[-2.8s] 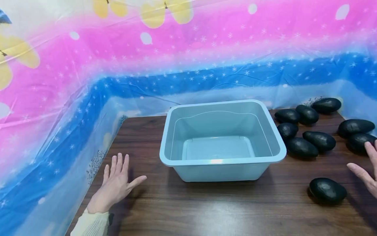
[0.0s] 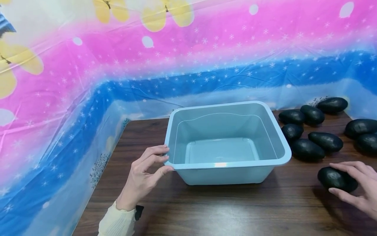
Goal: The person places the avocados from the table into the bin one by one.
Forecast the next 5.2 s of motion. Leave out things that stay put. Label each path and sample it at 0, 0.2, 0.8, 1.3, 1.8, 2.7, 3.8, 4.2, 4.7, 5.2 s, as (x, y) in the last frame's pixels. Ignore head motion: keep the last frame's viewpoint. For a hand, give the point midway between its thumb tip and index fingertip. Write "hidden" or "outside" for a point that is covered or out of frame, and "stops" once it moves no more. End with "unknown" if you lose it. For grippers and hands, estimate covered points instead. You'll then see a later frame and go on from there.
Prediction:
dark avocado: (338, 180) (339, 171) (312, 130) (283, 126) (263, 131) (192, 152) stops
right hand: (318, 172) (319, 163) (297, 127) (267, 124) (250, 127) (240, 132) (292, 123) (286, 136) (286, 143) (287, 145)

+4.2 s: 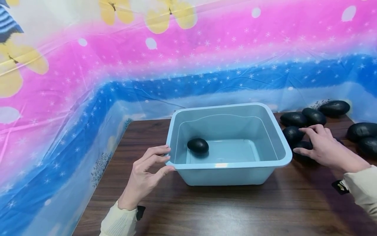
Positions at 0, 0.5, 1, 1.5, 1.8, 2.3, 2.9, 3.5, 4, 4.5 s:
dark avocado: (309, 151) (307, 151) (307, 151) (307, 147) (306, 143) (308, 131) (299, 113) (283, 112) (266, 119) (254, 125)
right hand: (287, 138) (288, 145) (289, 148) (289, 144) (290, 141) (290, 127) (283, 112) (266, 112) (250, 119) (238, 124)

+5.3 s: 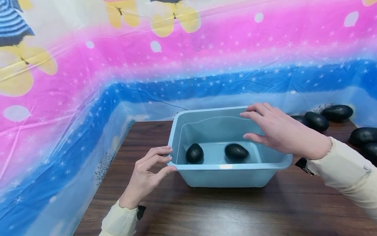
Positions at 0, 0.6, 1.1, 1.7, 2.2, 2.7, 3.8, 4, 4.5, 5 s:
dark avocado: (329, 150) (329, 150) (329, 150) (329, 150) (327, 147) (328, 148) (326, 134) (323, 127) (311, 113) (299, 108)
right hand: (237, 127) (267, 118) (298, 115) (312, 132) (312, 141) (316, 144) (316, 131) (312, 125) (298, 112) (284, 107)

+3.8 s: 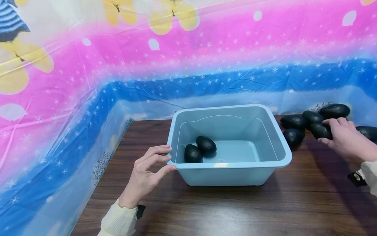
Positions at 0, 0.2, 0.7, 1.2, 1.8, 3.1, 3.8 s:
dark avocado: (324, 132) (321, 126) (309, 112) (296, 106) (274, 107) (250, 120) hidden
right hand: (314, 130) (310, 124) (296, 110) (282, 106) (260, 108) (239, 119) (253, 114)

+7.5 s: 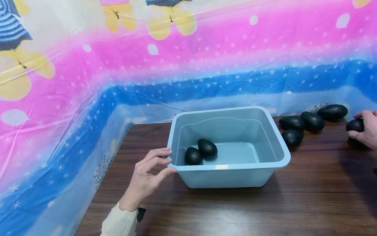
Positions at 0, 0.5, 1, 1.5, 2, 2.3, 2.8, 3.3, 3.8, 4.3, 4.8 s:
dark avocado: (359, 127) (332, 110) (304, 109) (285, 117) (272, 125) (266, 129) (260, 132) (257, 135) (227, 147) stops
right hand: (342, 122) (317, 107) (288, 109) (269, 116) (257, 123) (251, 128) (246, 132) (242, 136) (243, 136) (256, 127) (295, 108)

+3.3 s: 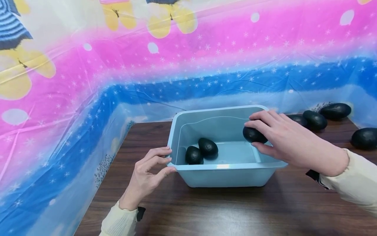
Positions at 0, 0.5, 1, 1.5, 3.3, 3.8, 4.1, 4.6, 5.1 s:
dark avocado: (257, 134) (227, 146) stops
dark avocado: (366, 138) (366, 138) (366, 138) hidden hidden hidden hidden (356, 139) (350, 128)
right hand: (242, 135) (243, 135) (256, 126) (297, 107) unknown

